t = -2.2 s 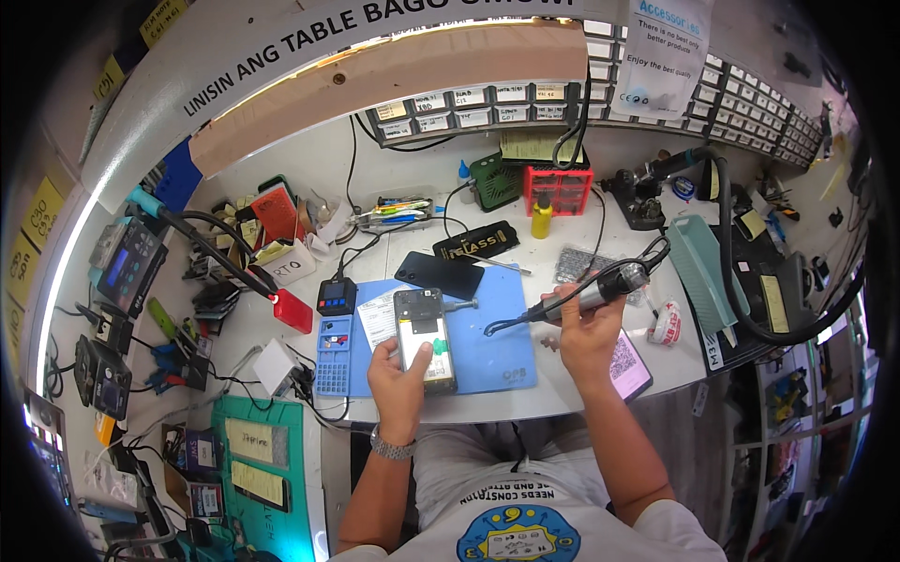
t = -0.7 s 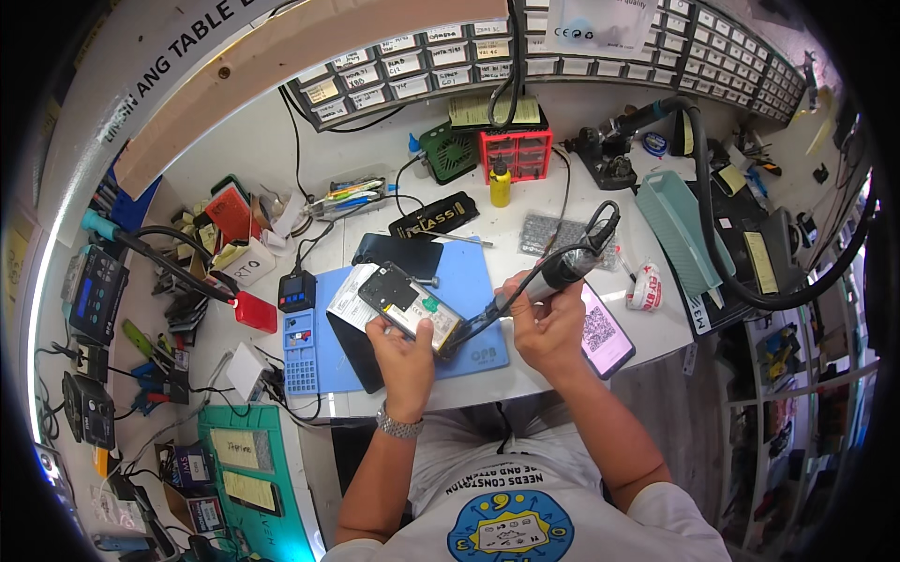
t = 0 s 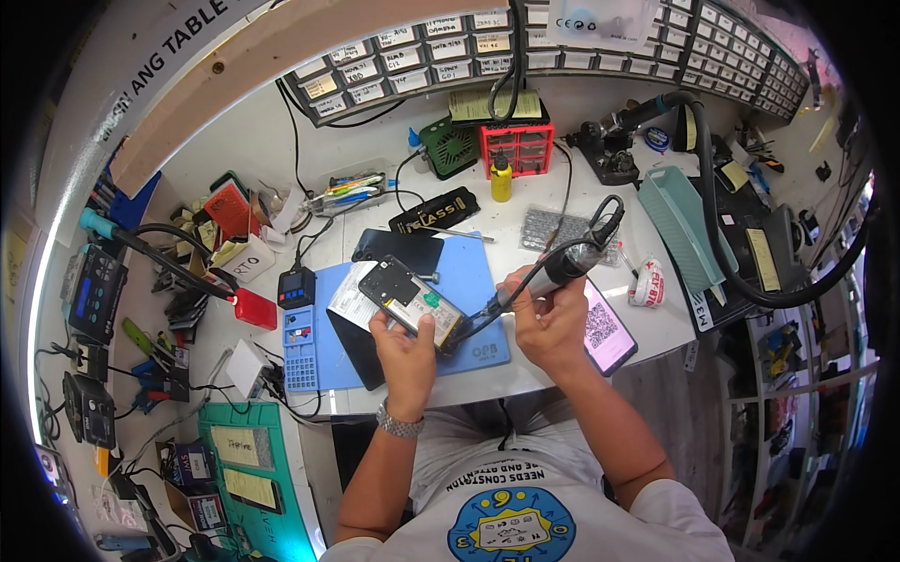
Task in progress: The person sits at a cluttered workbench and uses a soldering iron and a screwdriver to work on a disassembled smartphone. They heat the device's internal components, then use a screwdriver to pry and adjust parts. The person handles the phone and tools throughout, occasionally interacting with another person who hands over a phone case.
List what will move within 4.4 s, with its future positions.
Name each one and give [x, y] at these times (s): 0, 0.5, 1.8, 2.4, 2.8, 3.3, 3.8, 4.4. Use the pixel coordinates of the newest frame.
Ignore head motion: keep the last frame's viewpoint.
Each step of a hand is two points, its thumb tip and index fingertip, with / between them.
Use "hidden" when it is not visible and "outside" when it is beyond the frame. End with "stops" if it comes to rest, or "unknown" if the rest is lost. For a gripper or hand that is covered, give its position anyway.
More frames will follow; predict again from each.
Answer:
right hand: [512, 283]/[540, 262] [504, 301]/[532, 275] [497, 287]/[519, 272] [496, 287]/[519, 272] [495, 293]/[522, 268] [494, 298]/[523, 270] stops

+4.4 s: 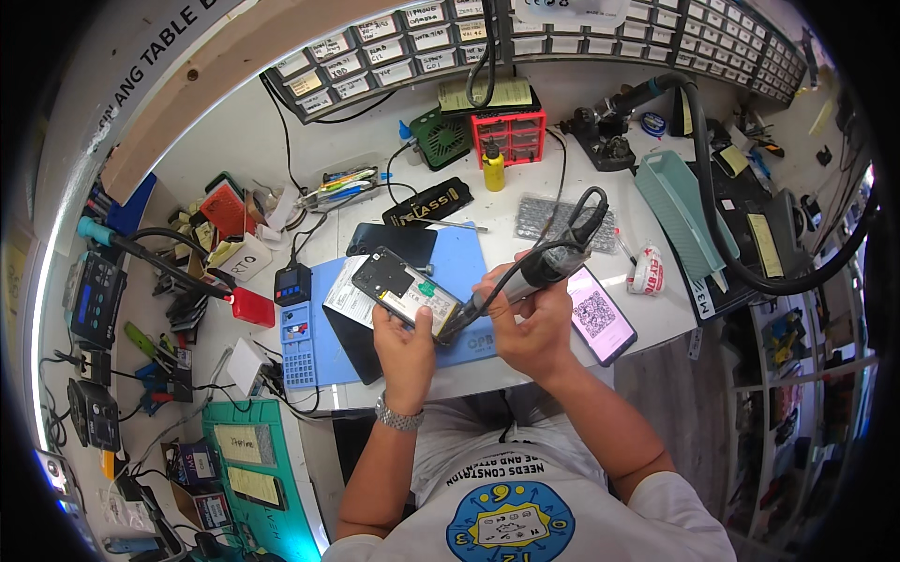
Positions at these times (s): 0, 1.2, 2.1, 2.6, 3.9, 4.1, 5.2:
corded black and silver handheld tool: [534, 273] [528, 282] [538, 290] [538, 287] [536, 280] [538, 278] [544, 257]
right hand: [485, 292]/[515, 261] [471, 307]/[498, 275] [483, 311]/[510, 280] [481, 310]/[509, 278] [487, 301]/[518, 270] [492, 295]/[520, 269] [496, 270]/[523, 245]

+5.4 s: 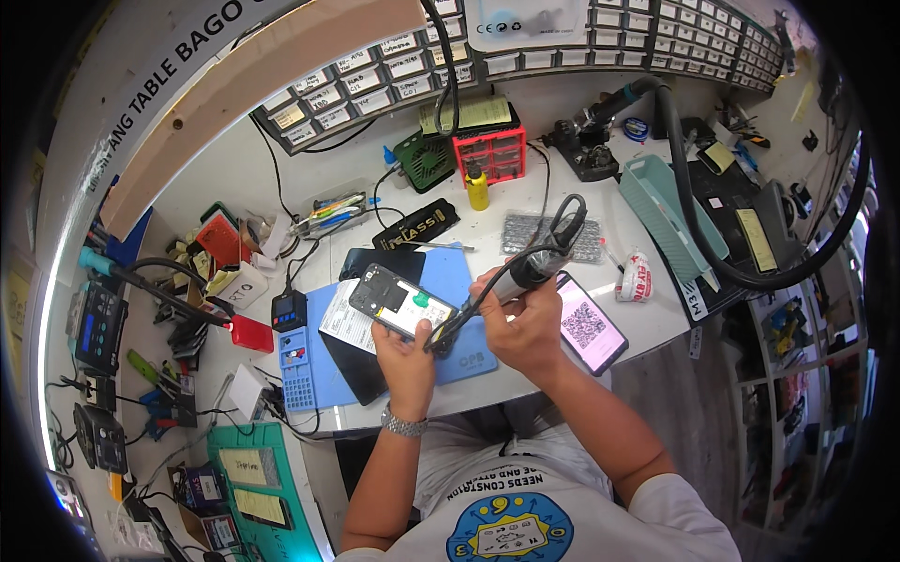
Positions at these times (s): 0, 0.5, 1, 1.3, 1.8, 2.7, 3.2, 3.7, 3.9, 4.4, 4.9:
disassembled smartphone with exposed battery: [404, 306] [404, 305] [404, 306] [404, 306] [404, 306] [389, 344] [364, 335] [408, 366] [426, 370] [432, 376] [432, 377]
corded black and silver handheld tool: [519, 277] [520, 279] [522, 284] [521, 283] [521, 286] [585, 183] [598, 200] stops
small gray precision screwdriver: hidden hidden hidden hidden hidden [396, 292] [396, 292] [432, 281] [470, 275] [452, 326] [434, 331]
right hand: [477, 291]/[501, 266] [475, 293]/[501, 267] [476, 300]/[504, 269] [476, 299]/[503, 269] [475, 300]/[503, 271] [586, 203]/[597, 184] [477, 253]/[481, 241] [439, 282]/[443, 273] [482, 261]/[479, 245] [461, 311]/[452, 298] [438, 322]/[431, 310]

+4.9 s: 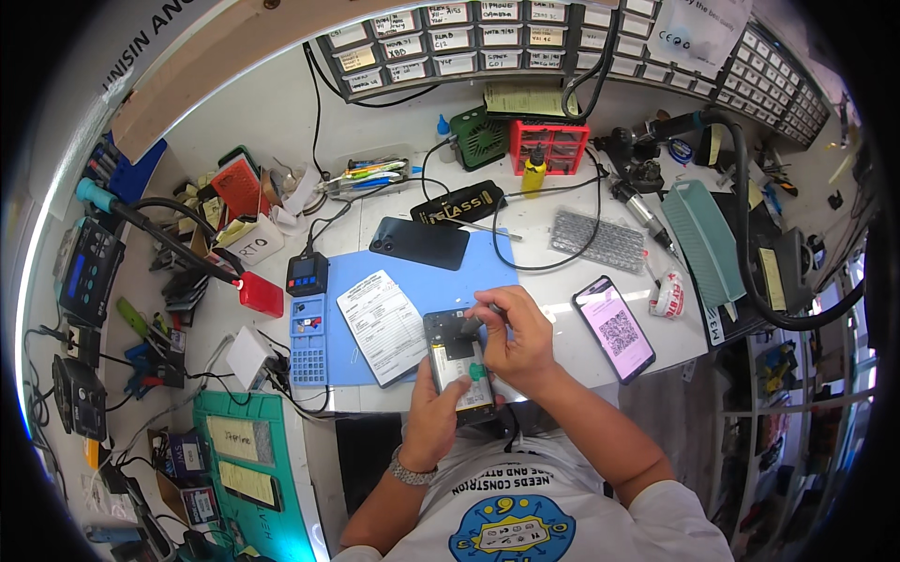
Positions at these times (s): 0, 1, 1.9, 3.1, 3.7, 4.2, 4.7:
disassembled smartphone with exposed battery: [458, 365] [461, 360] [328, 359] [420, 280] [424, 276] [413, 269] [403, 271]
small gray precision screwdriver: [478, 319] [481, 300] [379, 293] hidden hidden [585, 268] [466, 266]
smartphone with lit screen: [613, 327] [613, 327] [613, 327] [588, 254] [581, 249] stops
white printed paper receipt: [382, 326] [382, 326] [360, 299] [352, 310] stops
left hand: [465, 379]/[455, 346] [469, 376]/[461, 344] [327, 361]/[311, 336] [417, 281]/[414, 261] [424, 281]/[416, 261] [379, 278]/[418, 248] [369, 280]/[406, 249]
right hand: [482, 309]/[479, 296] [472, 320]/[481, 262] [389, 344]/[385, 316] [574, 275]/[613, 263] [617, 306]/[613, 290] [562, 270]/[553, 268] [445, 290]/[460, 236]

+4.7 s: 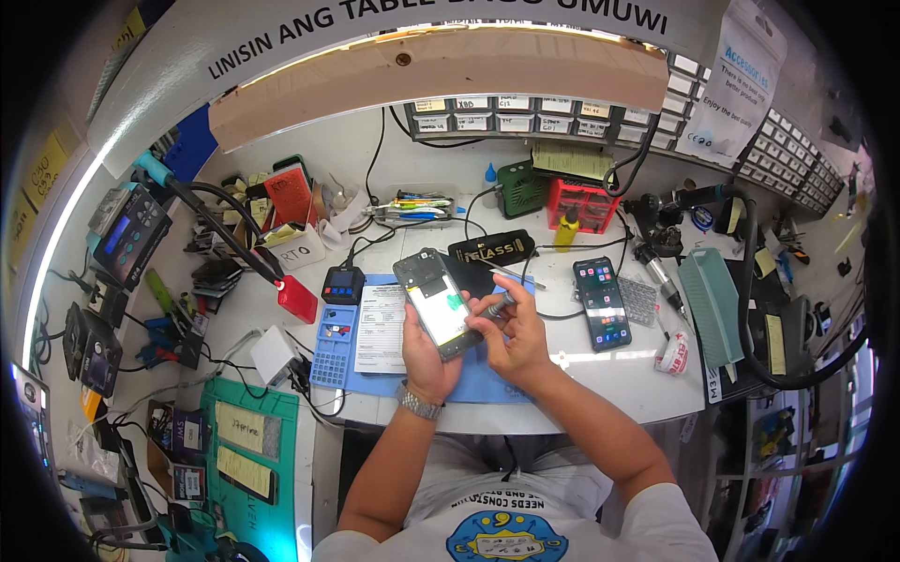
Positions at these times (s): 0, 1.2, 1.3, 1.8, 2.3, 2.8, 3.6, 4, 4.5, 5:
small gray precision screwdriver: [496, 306] [474, 324] [472, 324] [488, 321] [486, 322] [481, 330] [470, 347] stops
right hand: [473, 324]/[495, 278] [461, 341]/[469, 293] [455, 343]/[465, 295] [469, 346]/[488, 292] [467, 347]/[489, 293] [461, 354]/[482, 300] [458, 360]/[454, 341] [463, 353]/[459, 335] [456, 361]/[458, 339] [462, 356]/[463, 328]

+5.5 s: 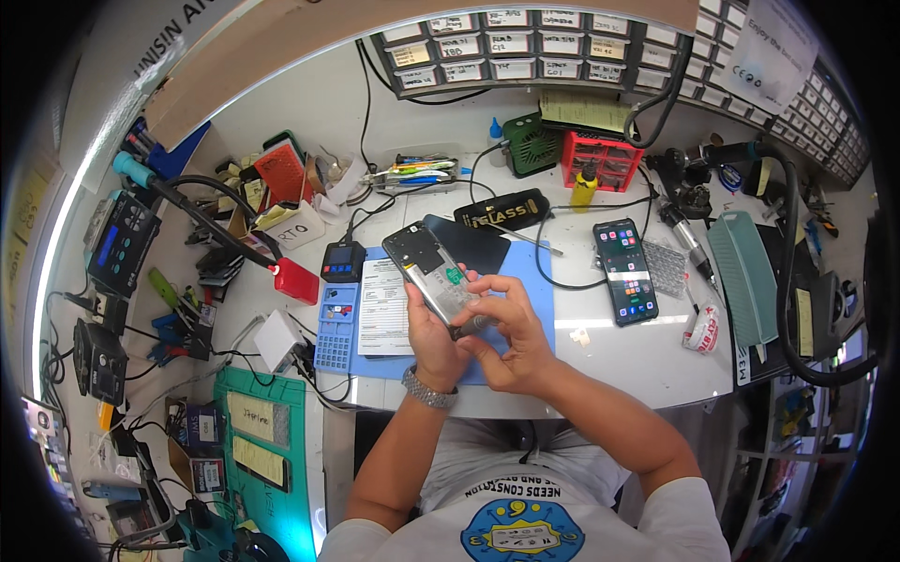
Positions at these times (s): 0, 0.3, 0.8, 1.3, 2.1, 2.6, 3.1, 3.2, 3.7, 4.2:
disassembled smartphone with exposed battery: [435, 278] [445, 268] [446, 268] [434, 277] [448, 243] [451, 241] [453, 242] [457, 241] [435, 270] [436, 276]
small gray precision screwdriver: [474, 323] [491, 318] [503, 304] [525, 279] [499, 286] [501, 280] [494, 289] [494, 289] [503, 281] [522, 278]
left hand: [404, 286]/[455, 266] [415, 279]/[462, 257] [421, 275]/[441, 249] [403, 284]/[441, 256] [454, 273]/[433, 241] [460, 275]/[437, 239] [467, 275]/[437, 238] [469, 276]/[441, 238] [418, 280]/[426, 251] [399, 284]/[438, 255]
right hand: [466, 341]/[470, 302] [466, 339]/[492, 290] [487, 320]/[509, 274] [499, 306]/[542, 236] [493, 329]/[494, 324] [501, 319]/[495, 309] [500, 326]/[495, 320] [501, 326]/[498, 320] [507, 318]/[508, 306] [515, 287]/[523, 248]

